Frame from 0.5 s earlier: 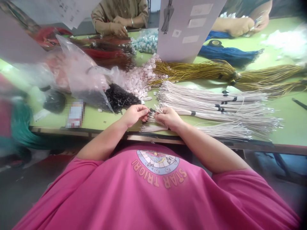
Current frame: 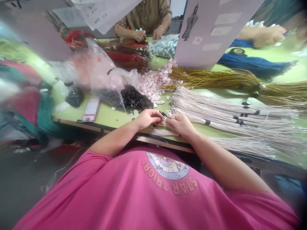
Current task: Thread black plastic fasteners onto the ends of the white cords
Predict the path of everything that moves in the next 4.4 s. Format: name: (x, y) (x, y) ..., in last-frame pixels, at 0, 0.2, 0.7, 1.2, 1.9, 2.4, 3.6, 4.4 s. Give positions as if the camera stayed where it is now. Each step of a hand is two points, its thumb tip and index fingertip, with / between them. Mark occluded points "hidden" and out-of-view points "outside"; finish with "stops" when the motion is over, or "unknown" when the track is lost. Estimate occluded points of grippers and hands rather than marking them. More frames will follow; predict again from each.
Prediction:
left hand: (165, 120)/(163, 118) (164, 120)/(163, 118) (165, 119)/(163, 117) (165, 119)/(163, 117) (163, 119)/(163, 118) (164, 120)/(164, 119) (163, 121)/(166, 120) (140, 111)/(142, 110)

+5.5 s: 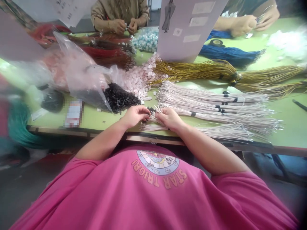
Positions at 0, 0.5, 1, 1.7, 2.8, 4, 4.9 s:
left hand: (150, 116)/(149, 114) (151, 119)/(150, 116) (152, 119)/(151, 117) (120, 112)/(123, 113) (150, 114)/(150, 113) (130, 110)/(134, 111) (147, 111)/(149, 113)

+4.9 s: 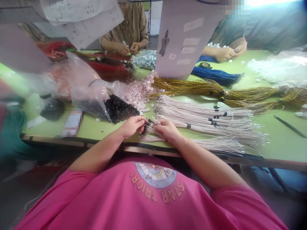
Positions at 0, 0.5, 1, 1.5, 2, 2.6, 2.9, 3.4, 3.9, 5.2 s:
left hand: (146, 122)/(147, 124) (147, 125)/(148, 125) (150, 127)/(151, 127) (125, 124)/(127, 124) (132, 122)/(136, 119) (148, 125)/(147, 122) (148, 126)/(149, 124) (150, 129)/(151, 127) (123, 125)/(126, 124) (128, 126)/(130, 125)

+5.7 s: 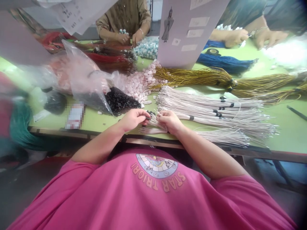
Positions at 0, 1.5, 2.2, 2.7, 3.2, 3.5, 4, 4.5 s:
left hand: (146, 118)/(149, 118) (122, 119)/(124, 118) (148, 118)/(149, 117) (149, 118)/(149, 116) (151, 121)/(151, 120) (151, 121)/(152, 119) (124, 116)/(126, 115) (131, 118)/(131, 117)

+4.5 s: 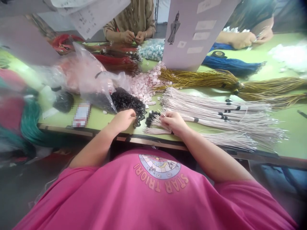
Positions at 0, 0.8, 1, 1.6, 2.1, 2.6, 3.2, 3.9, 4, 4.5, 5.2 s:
small black plastic fastener: hidden hidden hidden hidden hidden hidden hidden hidden hidden (142, 118) (155, 117)
left hand: (135, 118)/(136, 117) (154, 119)/(153, 117) (156, 121)/(155, 120) (125, 116)/(127, 116) (147, 118)/(146, 116) (154, 119)/(155, 118) (155, 120)/(157, 120) (133, 118)/(137, 116) (127, 122)/(129, 120) (140, 122)/(142, 119) (155, 120)/(155, 118)

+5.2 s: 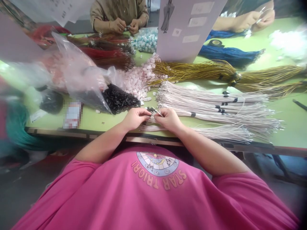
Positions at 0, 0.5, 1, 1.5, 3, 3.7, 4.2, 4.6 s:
left hand: (150, 117)/(151, 115) (151, 119)/(153, 117) (129, 114)/(131, 113) (132, 116)/(133, 113) (151, 117)/(153, 116) (131, 121)/(129, 122) (145, 116)/(146, 116) (149, 115)/(149, 114)
right hand: (157, 117)/(158, 121) (156, 118)/(157, 122) (156, 116)/(156, 115) (156, 115)/(157, 116) (154, 115)/(156, 119) (157, 114)/(158, 115) (156, 117)/(156, 118) (156, 116)/(155, 118)

